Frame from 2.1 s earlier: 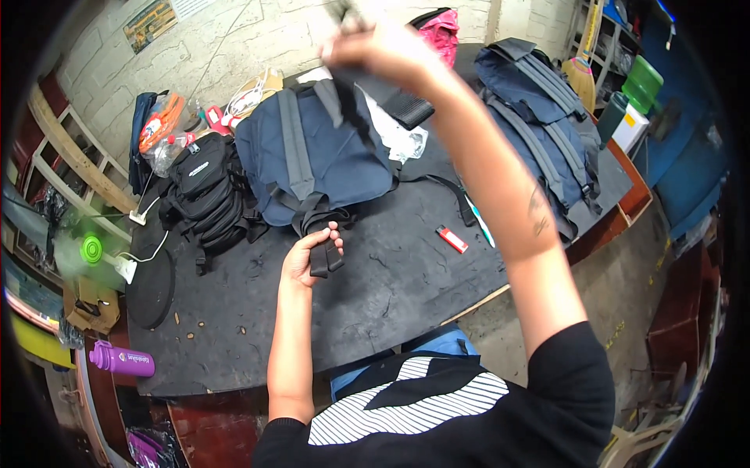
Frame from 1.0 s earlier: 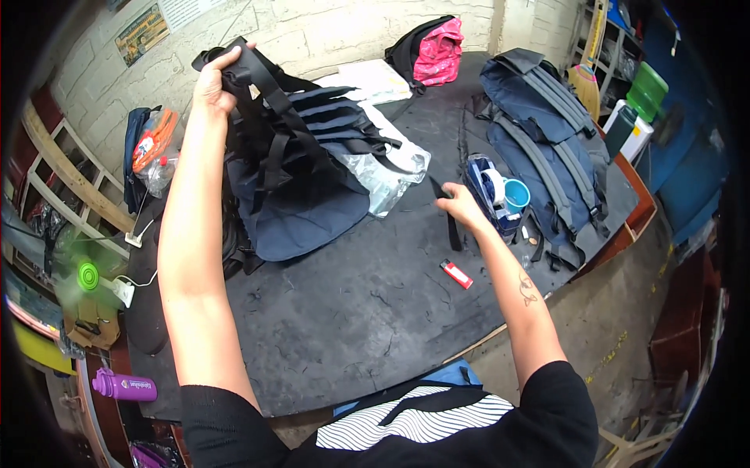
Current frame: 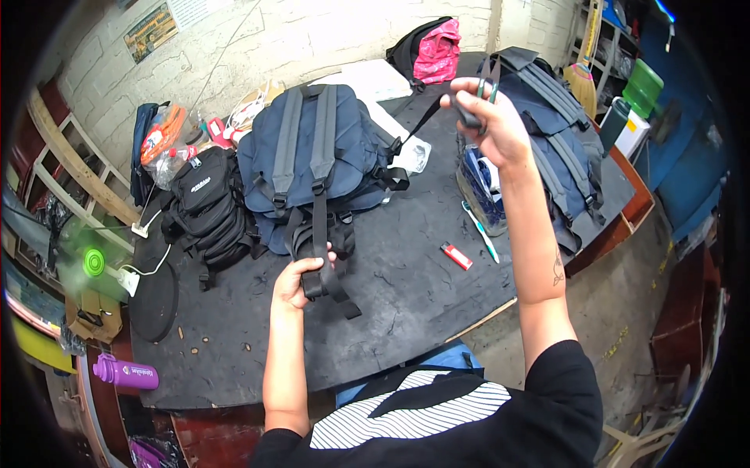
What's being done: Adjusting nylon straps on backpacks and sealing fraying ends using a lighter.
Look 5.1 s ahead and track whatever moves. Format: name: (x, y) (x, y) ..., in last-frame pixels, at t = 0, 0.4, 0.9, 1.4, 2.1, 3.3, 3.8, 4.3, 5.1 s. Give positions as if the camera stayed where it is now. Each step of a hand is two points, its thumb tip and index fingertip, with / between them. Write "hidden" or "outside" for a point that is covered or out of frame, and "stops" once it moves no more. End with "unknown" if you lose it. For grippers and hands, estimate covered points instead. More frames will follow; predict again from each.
stack of navy backpack panels with gray and black straps: (312, 158) (313, 155) (312, 156) (318, 151) (322, 150) (327, 154) stops
red lighter: (457, 256) (457, 256) (457, 256) (457, 256) (457, 256) (452, 254) (412, 198) (406, 190) (412, 187)
teal thread snips: (487, 87) (385, 258) (385, 263) (410, 246) (443, 222) (471, 224) stops
left hand: (320, 260)/(328, 247) (349, 280)/(354, 274) (367, 277)/(367, 270) (373, 230)/(365, 218) (392, 209)/(390, 205) (367, 187)/(365, 171) (386, 183)/(391, 170) (387, 187)/(394, 175) (392, 182)/(395, 173)
right hand: (461, 99)/(455, 90) (379, 274)/(381, 261) (373, 266)/(384, 262) (390, 71)/(400, 68) (432, 227)/(438, 226) (452, 257)/(460, 242) (402, 196)/(409, 196) (400, 191)/(408, 187) (402, 183)/(405, 182)

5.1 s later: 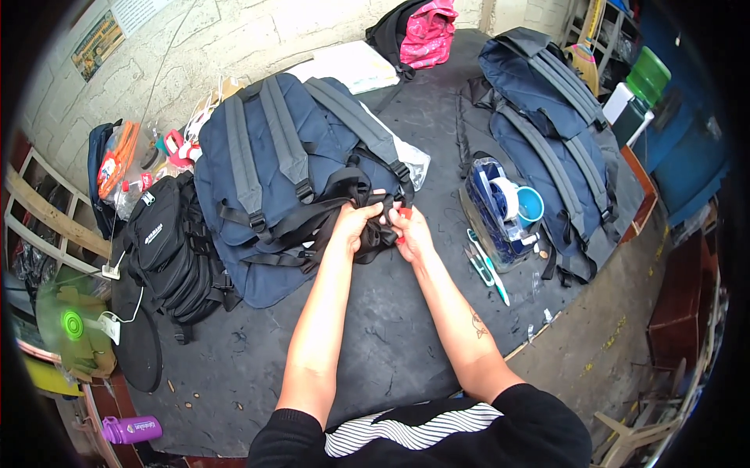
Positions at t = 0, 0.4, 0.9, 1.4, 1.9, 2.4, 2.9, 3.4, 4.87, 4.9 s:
red lighter: (404, 216) (399, 219) (400, 221) (435, 205) (424, 211) (407, 222) stops
left hand: (378, 207)/(381, 193) (380, 205)/(373, 191) (381, 205)/(373, 190) (370, 202)/(375, 199) (375, 207)/(374, 192) (378, 209)/(374, 192) (378, 214)/(374, 194) (380, 214)/(375, 194) (378, 214)/(363, 190) (380, 215)/(365, 190)
right hand: (391, 209)/(395, 206) (386, 218)/(399, 214) (390, 218)/(401, 214) (420, 203)/(432, 201) (404, 203)/(407, 209) (395, 215)/(401, 214) stops

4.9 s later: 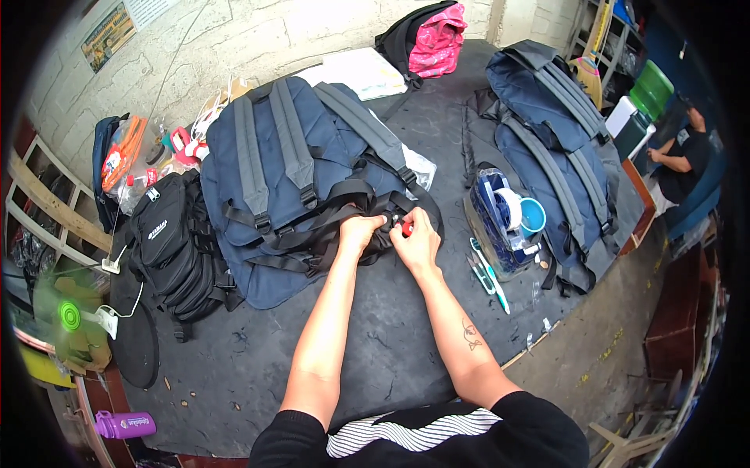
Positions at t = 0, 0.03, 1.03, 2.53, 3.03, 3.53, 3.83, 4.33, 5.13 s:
red lighter: (407, 229) (408, 228) (409, 213) (402, 219) (416, 200) (408, 220) (401, 217) (399, 214) (420, 202)
left hand: (384, 220)/(370, 195) (385, 220)/(371, 195) (392, 219)/(382, 196) (385, 214)/(374, 186) (392, 210)/(384, 200) (375, 204)/(362, 199) (375, 206)/(362, 201) (376, 207)/(365, 204) (373, 214)/(373, 206)
right hand: (397, 225)/(410, 221) (397, 225)/(410, 221) (400, 211)/(400, 216) (394, 214)/(410, 210) (403, 203)/(413, 200) (395, 211)/(405, 212) (392, 216)/(406, 208) (389, 210)/(406, 202) (394, 204)/(409, 193)

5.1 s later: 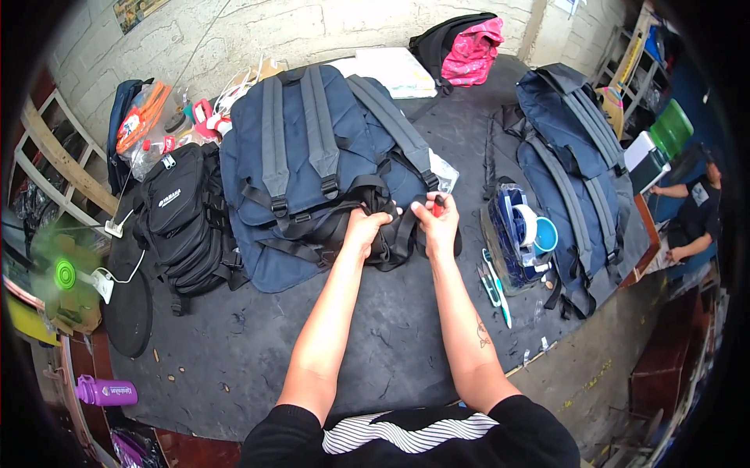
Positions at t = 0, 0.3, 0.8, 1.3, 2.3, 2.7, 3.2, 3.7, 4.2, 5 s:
red lighter: (438, 207) (442, 184) (439, 183) (414, 228) (411, 216) (415, 214) (413, 216) (420, 202) (416, 206) (408, 218)
left hand: (391, 212)/(392, 204) (397, 210)/(395, 211) (401, 212)/(394, 209) (391, 203)/(385, 199) (394, 196)/(391, 199) (396, 189)/(397, 190) (397, 192)/(399, 192) (387, 195)/(391, 198) (390, 203)/(395, 209) (392, 206)/(388, 205)
right hand: (413, 205)/(429, 197) (423, 181)/(437, 174) (418, 178)/(432, 175) (403, 222)/(414, 218) (400, 208)/(414, 206) (402, 208)/(413, 205) (403, 209)/(413, 207) (405, 201)/(410, 204) (400, 199)/(406, 204) (399, 213)/(410, 211)

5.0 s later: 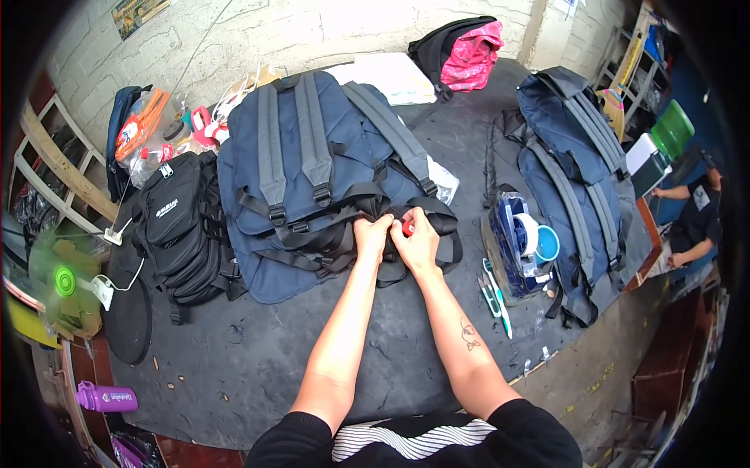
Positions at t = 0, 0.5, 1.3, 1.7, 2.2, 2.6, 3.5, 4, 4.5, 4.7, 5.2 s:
left hand: (392, 216)/(388, 215) (390, 216)/(384, 208) (379, 217)/(386, 210) (391, 224)/(381, 213) (387, 220)/(373, 212) (386, 222)/(373, 212) (385, 223)/(375, 210) (377, 221)/(377, 208) (366, 213)/(388, 205) (366, 213)/(388, 205) (387, 213)/(375, 205)

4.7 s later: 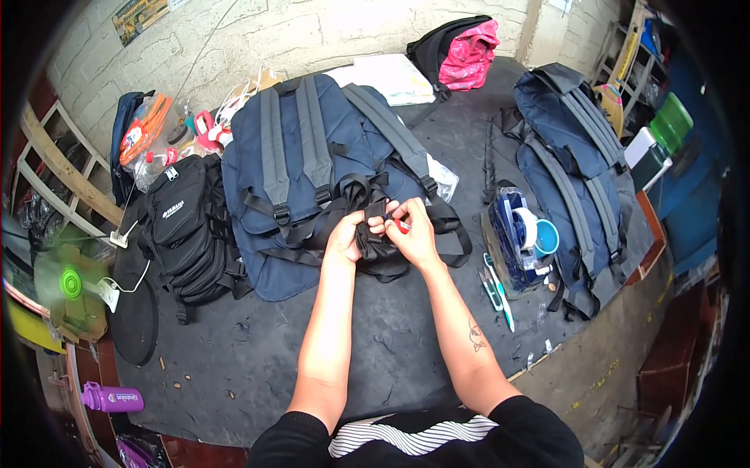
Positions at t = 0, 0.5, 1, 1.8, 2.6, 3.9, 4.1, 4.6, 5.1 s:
red lighter: (402, 226) (408, 223) (411, 223) (416, 227) (421, 222) (423, 221) (411, 218) (415, 223) (423, 314)
left hand: (369, 211)/(390, 202) (390, 210)/(378, 203) (385, 204)/(380, 205) (378, 195)/(380, 198) (387, 205)/(387, 204) (386, 213)/(380, 208) (386, 217)/(383, 209) (400, 221)/(398, 215) (391, 223)/(387, 215)
right hand: (391, 222)/(402, 216) (398, 219)/(412, 214) (402, 222)/(417, 213) (403, 221)/(419, 209) (407, 217)/(421, 205) (410, 213)/(415, 211) (401, 217)/(407, 219) (407, 221)/(412, 216) (449, 300)/(459, 284)

